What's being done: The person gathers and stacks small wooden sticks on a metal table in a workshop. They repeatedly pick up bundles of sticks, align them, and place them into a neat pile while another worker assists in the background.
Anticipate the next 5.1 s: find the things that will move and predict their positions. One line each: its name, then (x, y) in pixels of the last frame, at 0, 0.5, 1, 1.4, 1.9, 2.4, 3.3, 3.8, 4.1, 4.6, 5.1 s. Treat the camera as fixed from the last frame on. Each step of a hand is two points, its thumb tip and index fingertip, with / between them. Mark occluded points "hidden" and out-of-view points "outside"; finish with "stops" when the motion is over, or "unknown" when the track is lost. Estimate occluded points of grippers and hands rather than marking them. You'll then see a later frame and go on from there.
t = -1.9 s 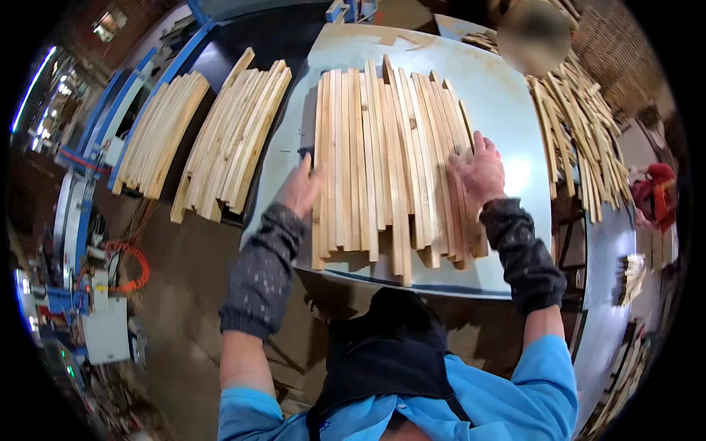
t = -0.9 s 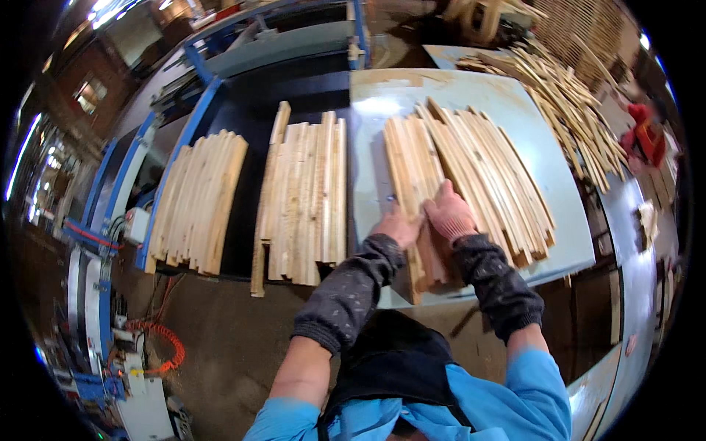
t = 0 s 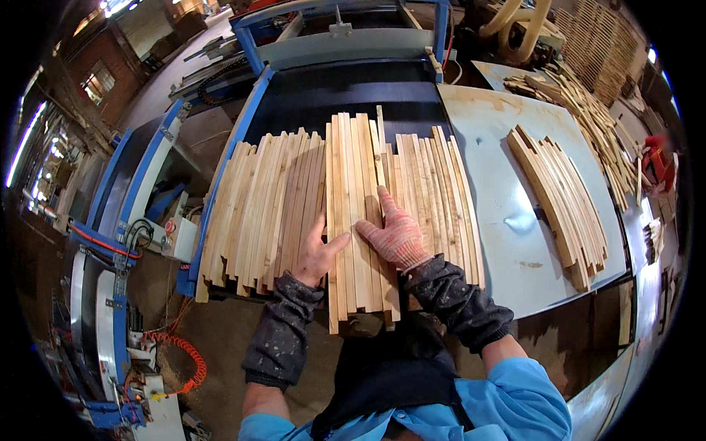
single pale wooden slat: (544, 207) (544, 207) (544, 207) (544, 207) (538, 203) (444, 175) (342, 213) (335, 217) stops
small red crayon: hidden hidden hidden hidden hidden hidden hidden hidden (176, 269) (175, 270) (334, 212)
left hand: (349, 234)/(338, 208) (344, 226)/(342, 215) (339, 226)/(331, 226) (339, 223)/(336, 219) (335, 227)/(321, 211) (348, 229)/(331, 207) (334, 318)/(341, 300) (264, 298)/(275, 289) (179, 280)/(172, 275) (182, 265)/(177, 266) (343, 215)/(339, 214)
right hand: (360, 225)/(387, 190) (358, 219)/(385, 188) (366, 234)/(377, 215) (476, 223)/(492, 202) (543, 235)/(546, 212) (461, 217)/(469, 185) (333, 239)/(345, 222) (487, 211)/(498, 195) (472, 197)/(481, 207) (460, 199)/(470, 211) (458, 198)/(468, 209)

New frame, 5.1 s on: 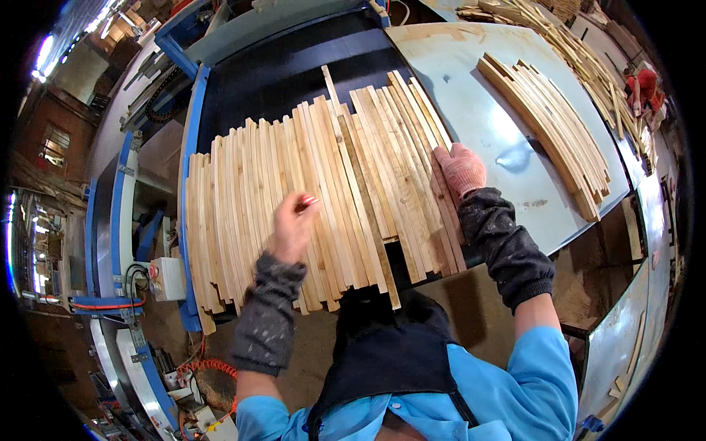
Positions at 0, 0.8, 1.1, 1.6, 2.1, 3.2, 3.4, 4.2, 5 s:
small red crayon: (307, 202) (341, 180) (343, 185) (339, 186) (255, 212) (185, 277) (180, 305) hidden hidden
left hand: (317, 202)/(312, 202) (350, 186)/(344, 187) (349, 188)/(342, 187) (338, 191)/(336, 187) (252, 217)/(251, 212) (191, 277)/(185, 275) (185, 307)/(179, 308) (173, 288)/(152, 281) (254, 304)/(253, 281)
right hand: (439, 147)/(453, 156) (438, 148)/(452, 157) (438, 148)/(452, 156) (439, 148)/(452, 157) (443, 150)/(455, 155) (446, 147)/(455, 149) (451, 146)/(462, 149) (444, 153)/(452, 153) (461, 195)/(476, 179)

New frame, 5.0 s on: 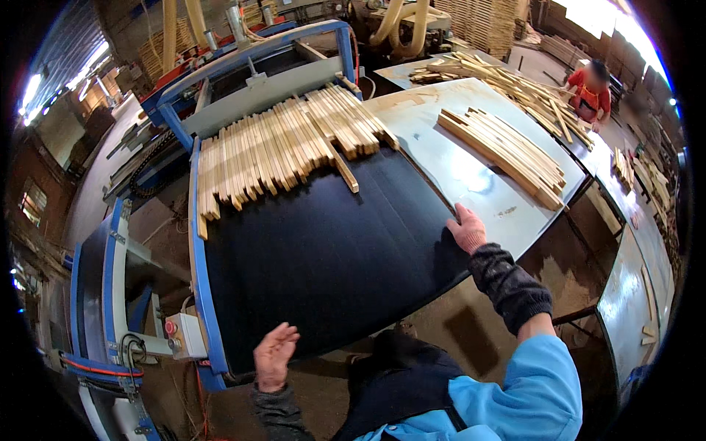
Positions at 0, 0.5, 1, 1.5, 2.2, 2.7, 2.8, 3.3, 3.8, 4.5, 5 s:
wide bundle of pale wooden sticks: (504, 152) (504, 152) (504, 152) (504, 152) (502, 156) (492, 166) (485, 168) (561, 136) hidden hidden hidden
left hand: (290, 343)/(285, 324) (419, 324)/(422, 306) (506, 255)/(506, 246) (500, 201)/(485, 188) (491, 183)/(465, 178) (437, 198)/(433, 181) (457, 176)/(450, 159) (578, 187)/(575, 182) (587, 209)/(584, 209) (601, 200)/(597, 201) (611, 197)/(607, 198)
right hand: (449, 221)/(457, 207) (489, 267)/(487, 255) (538, 286)/(534, 282) (566, 216)/(563, 212) (514, 162)/(511, 163) (512, 173)/(504, 171) (524, 181)/(514, 178) (593, 220)/(584, 222) (600, 230)/(594, 235) (615, 207)/(614, 211) (626, 187)/(628, 190)

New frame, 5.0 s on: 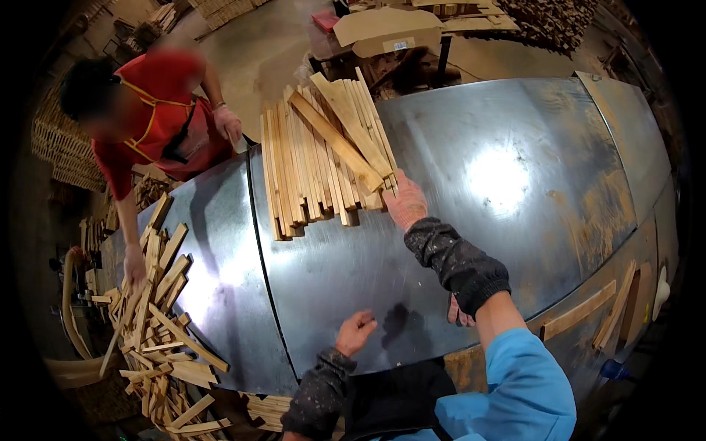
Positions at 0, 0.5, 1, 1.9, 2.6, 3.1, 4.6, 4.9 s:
orange-brown wooden slat: (335, 140) (329, 137) (350, 186) (360, 314) (368, 353) (373, 335) (388, 385) (387, 381)
yellowish wooden slat: (346, 128) (346, 123) (361, 183) (367, 311) (374, 351) (383, 333) (392, 378) (392, 377)
pale wooden slat: (353, 123) (353, 121) (369, 183) (377, 322) (392, 368) (402, 358) (397, 385) (398, 388)
left hand: (374, 323)/(369, 312) (371, 184)/(359, 183) (382, 260)/(372, 253) (376, 357)/(382, 347) (380, 390)/(379, 382) (394, 376)/(388, 368) (399, 404)/(400, 398) (404, 402)/(403, 396)
right hand: (388, 190)/(401, 171) (376, 176)/(385, 163) (384, 255)/(385, 244) (379, 383)/(393, 343) (408, 394)/(403, 377) (423, 386)/(414, 381) (398, 421)/(404, 392) (400, 425)/(404, 396)

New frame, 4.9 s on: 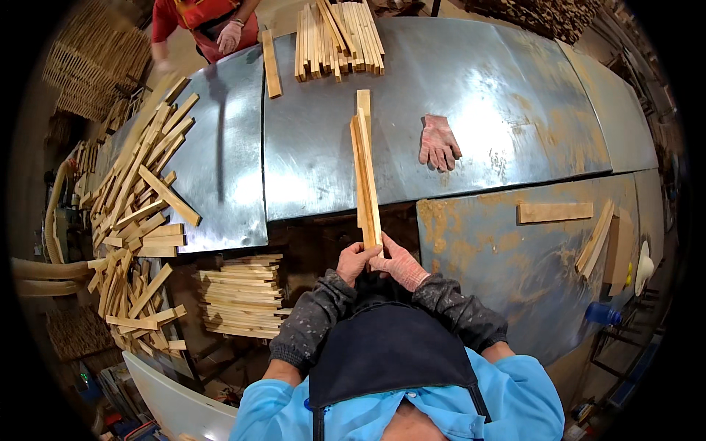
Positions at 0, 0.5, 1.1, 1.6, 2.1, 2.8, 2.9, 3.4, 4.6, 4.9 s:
orange-brown wooden slat: (360, 185) (362, 183) (363, 154) (366, 170) (358, 186) (314, 213) (289, 231) (238, 315) (258, 344) (250, 342)
yellowish wooden slat: (365, 165) (364, 154) (367, 156) (367, 171) (363, 184) (338, 201) (316, 208) (244, 309) (254, 340) (249, 331)
pale wooden slat: (371, 182) (374, 183) (413, 184) (397, 180) (372, 183) (369, 182) (372, 178) (369, 171) (371, 159) (373, 160)
left hand: (377, 247)/(376, 247) (375, 243)/(378, 242) (376, 219)/(353, 212) (373, 238)/(372, 232) (370, 252)/(372, 244) (339, 281)/(341, 264) (324, 299)/(325, 280) (294, 336)/(291, 330) (291, 345)/(291, 342) (286, 349)/(284, 345)
right hand: (371, 261)/(376, 233) (378, 262)/(388, 233) (404, 262)/(413, 236) (394, 256)/(406, 229) (371, 255)/(381, 230) (373, 252)/(375, 225) (375, 251)/(377, 224) (380, 238)/(381, 213) (401, 225)/(400, 208) (395, 225)/(399, 214)

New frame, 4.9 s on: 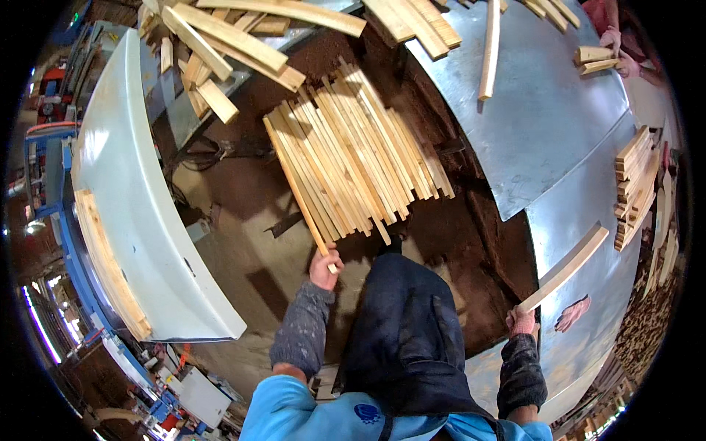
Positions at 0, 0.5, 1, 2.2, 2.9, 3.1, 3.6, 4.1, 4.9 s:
orange-brown wooden slat: (298, 193) (441, 163) (504, 384) (416, 410) (419, 413) (419, 413) (419, 413) hidden hidden
pale wooden slat: (566, 271) (544, 290) (473, 387) (400, 414) (559, 304) (577, 287) (601, 266) (625, 244) (640, 190)
left hand: (334, 257)/(333, 246) (404, 284)/(403, 263) (454, 369)/(464, 355) (402, 389)/(413, 385) (516, 333)/(519, 320) (537, 315)/(537, 308) (574, 294)/(569, 279) (599, 244)/(593, 226) (618, 197)/(618, 177)
right hand: (517, 306)/(524, 302) (489, 320)/(493, 314) (435, 376)/(436, 374) (376, 393)/(377, 392) (493, 351)/(507, 343) (517, 339)/(529, 329) (562, 314)/(567, 302) (604, 274)/(605, 267) (632, 212)/(627, 205)

